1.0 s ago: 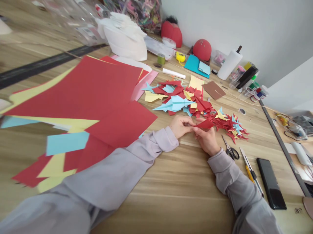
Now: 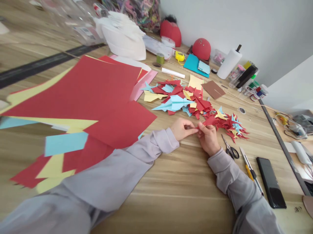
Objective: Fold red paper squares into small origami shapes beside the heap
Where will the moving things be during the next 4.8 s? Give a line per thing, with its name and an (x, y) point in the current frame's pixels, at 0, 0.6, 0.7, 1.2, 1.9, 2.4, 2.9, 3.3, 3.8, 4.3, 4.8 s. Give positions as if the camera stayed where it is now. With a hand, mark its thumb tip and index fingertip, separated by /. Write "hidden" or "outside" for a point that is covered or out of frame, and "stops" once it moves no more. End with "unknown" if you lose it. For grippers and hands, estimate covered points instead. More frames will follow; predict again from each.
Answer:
left hand: (200, 131)/(196, 132) (200, 129)/(199, 130) (200, 129)/(199, 130) (200, 129)/(195, 133) (197, 127)/(196, 130) (197, 128)/(195, 130) (199, 128)/(197, 130) (197, 126)/(193, 130) stops

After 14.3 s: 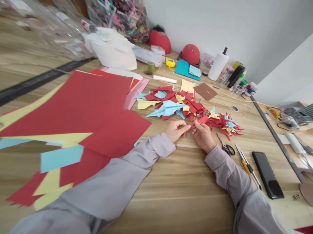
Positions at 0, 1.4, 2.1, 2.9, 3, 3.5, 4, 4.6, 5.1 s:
left hand: (192, 126)/(187, 132) (189, 127)/(188, 130) (188, 127)/(188, 130) (190, 127)/(188, 131) (190, 127)/(187, 131) (193, 128)/(190, 131) (192, 128)/(190, 131) (191, 126)/(188, 129) (191, 126)/(189, 123)
right hand: (195, 121)/(197, 126) (195, 121)/(197, 125) (195, 121)/(198, 126) (194, 122)/(197, 127) (194, 122)/(197, 127) (191, 126)/(192, 131) (191, 125)/(192, 130) (191, 125)/(192, 128) (192, 125)/(192, 123)

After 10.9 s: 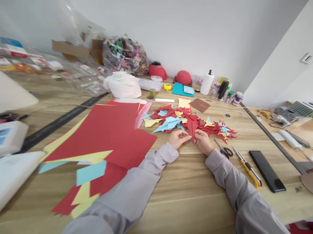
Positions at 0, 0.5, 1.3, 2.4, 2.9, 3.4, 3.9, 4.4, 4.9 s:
folded red origami piece: (193, 126) (193, 132) (184, 114) hidden hidden hidden hidden hidden hidden
red paper square: (132, 148) (132, 148) (132, 148) (132, 148) (137, 150) (159, 146) (187, 146) (190, 152) (188, 143)
left hand: (193, 138)/(188, 137) (186, 132)/(184, 130) (179, 128)/(180, 130) (170, 134)/(166, 135) (146, 145)/(136, 130) (162, 137)/(161, 122) (184, 141)/(178, 135) (182, 146)/(184, 144) (179, 141)/(181, 138)
right hand: (194, 135)/(194, 133) (194, 136)/(195, 133) (185, 119)/(184, 120) (191, 140)/(190, 139) (190, 141)/(188, 140) (190, 140)/(188, 137) (196, 143)/(198, 134) (197, 141)/(194, 140) (198, 139)/(198, 136)

